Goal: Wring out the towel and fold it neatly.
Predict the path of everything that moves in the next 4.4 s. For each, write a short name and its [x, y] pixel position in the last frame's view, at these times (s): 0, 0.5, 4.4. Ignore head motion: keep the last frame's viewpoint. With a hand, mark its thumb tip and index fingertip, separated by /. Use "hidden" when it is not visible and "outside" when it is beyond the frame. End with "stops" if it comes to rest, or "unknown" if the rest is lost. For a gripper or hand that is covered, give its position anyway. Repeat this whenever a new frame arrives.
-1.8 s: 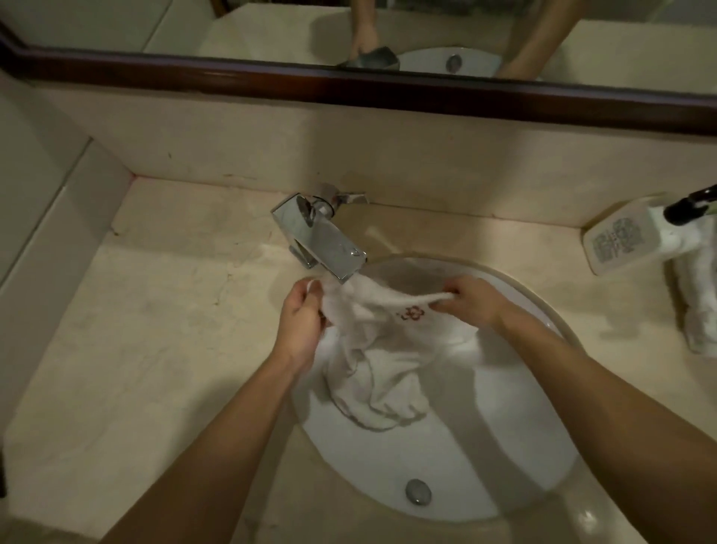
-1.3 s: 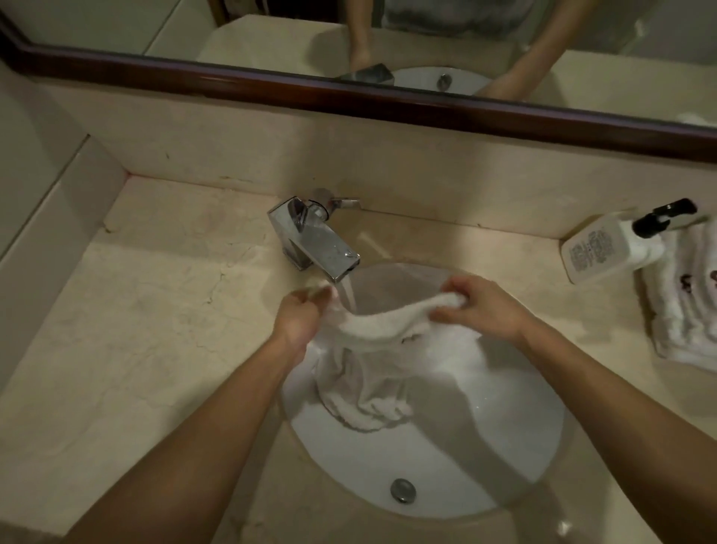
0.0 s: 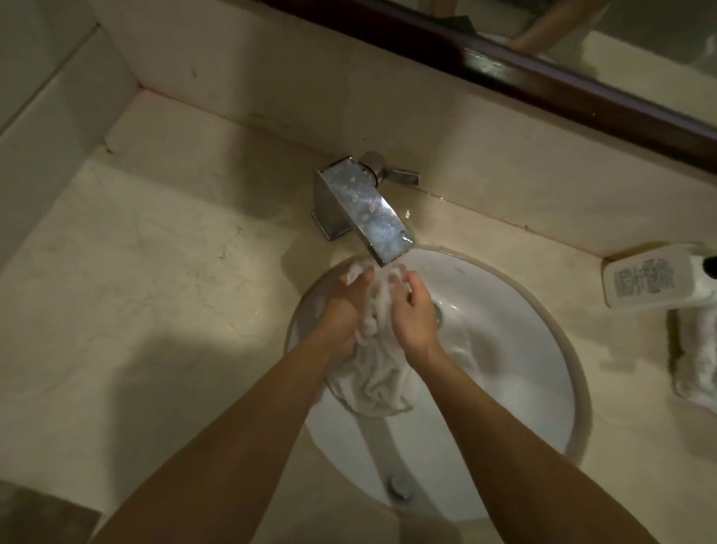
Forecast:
white towel with red emblem: [375, 342] [366, 361] [376, 349]
right hand: [383, 278]/[382, 282] [362, 263]/[367, 277] [365, 267]/[375, 273]

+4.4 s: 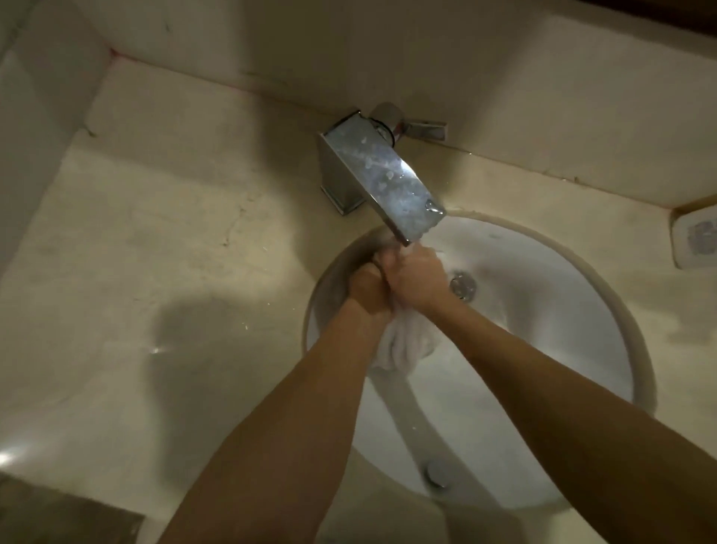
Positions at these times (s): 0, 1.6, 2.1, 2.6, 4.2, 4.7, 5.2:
white towel with red emblem: [403, 331] [414, 323] [414, 314] [414, 304] hidden hidden [406, 310]
right hand: [386, 243]/[397, 247] [413, 244]/[406, 254] unknown

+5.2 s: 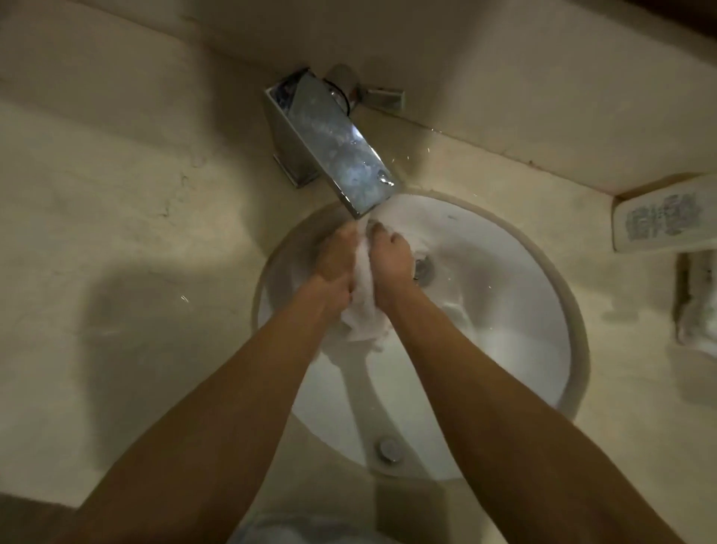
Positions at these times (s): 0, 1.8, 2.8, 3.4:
left hand: [352, 224]/[366, 229] [373, 221]/[375, 245] [338, 248]/[362, 266] [356, 232]/[368, 243]
right hand: [377, 233]/[363, 243] [380, 220]/[373, 229] [371, 258]/[373, 262] [366, 225]/[359, 237]

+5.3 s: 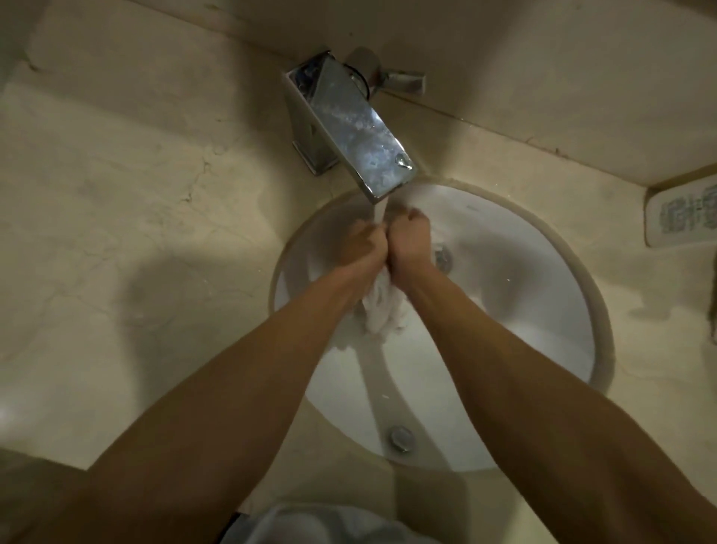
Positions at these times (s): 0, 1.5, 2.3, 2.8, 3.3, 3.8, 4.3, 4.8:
white towel with red emblem: [382, 292] [360, 284] [382, 273] [390, 298] [373, 289] [393, 301] [408, 297] [399, 305]
left hand: [380, 218]/[392, 230] [362, 219]/[374, 226] [366, 269]/[381, 269] [386, 246]/[399, 255] [372, 234]/[390, 244] [387, 327]/[385, 330] [402, 305]/[368, 297] [380, 306]/[407, 323]
right hand: [393, 213]/[384, 215] [379, 210]/[380, 214] [393, 264]/[384, 273] [399, 231]/[390, 247] [389, 224]/[374, 237] [402, 344]/[389, 347] [418, 331]/[417, 307] [401, 324]/[353, 325]

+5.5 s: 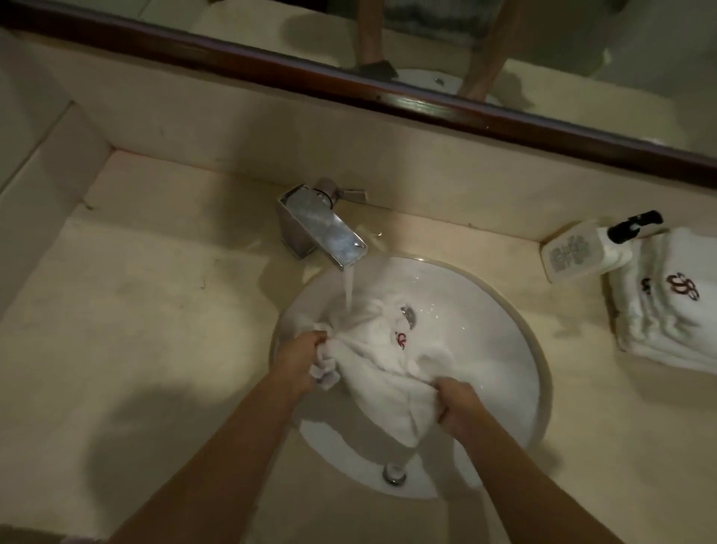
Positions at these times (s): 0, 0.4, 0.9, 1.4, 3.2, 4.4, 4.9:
white towel with red emblem: [379, 365] [364, 329] [354, 344] [366, 348] [354, 348] [366, 347] [347, 345]
left hand: [327, 336]/[327, 349] [353, 288]/[353, 293] [345, 294]/[359, 301] [358, 292]/[370, 297] [342, 301]/[352, 309] [337, 323]/[356, 343] [336, 284]/[349, 299]
right hand: [423, 388]/[419, 384] [369, 286]/[370, 295] [334, 272]/[347, 279] [365, 283]/[364, 285] [342, 285]/[339, 305] [391, 319]/[371, 330] [338, 287]/[338, 296]

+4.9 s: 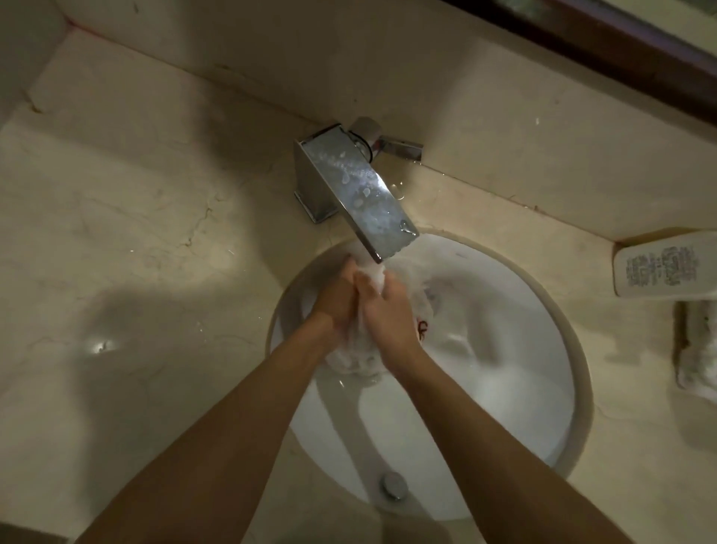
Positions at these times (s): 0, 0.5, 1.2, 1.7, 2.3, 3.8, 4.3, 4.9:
white towel with red emblem: [361, 337] [387, 313] [374, 338] [355, 342] [372, 342] [386, 340] [378, 317] [383, 337]
left hand: [357, 260]/[368, 277] [339, 279]/[344, 281] [368, 282]/[379, 297] [366, 277]/[370, 289] [343, 297]/[356, 313] [393, 271]/[398, 284] [341, 290]/[354, 307] [339, 302]/[363, 310]
right hand: [360, 267]/[357, 274] [433, 270]/[431, 280] [388, 270]/[383, 277] [365, 272]/[361, 276] [403, 321]/[390, 314] [400, 266]/[397, 262] [394, 295]/[374, 297] [437, 336]/[400, 312]

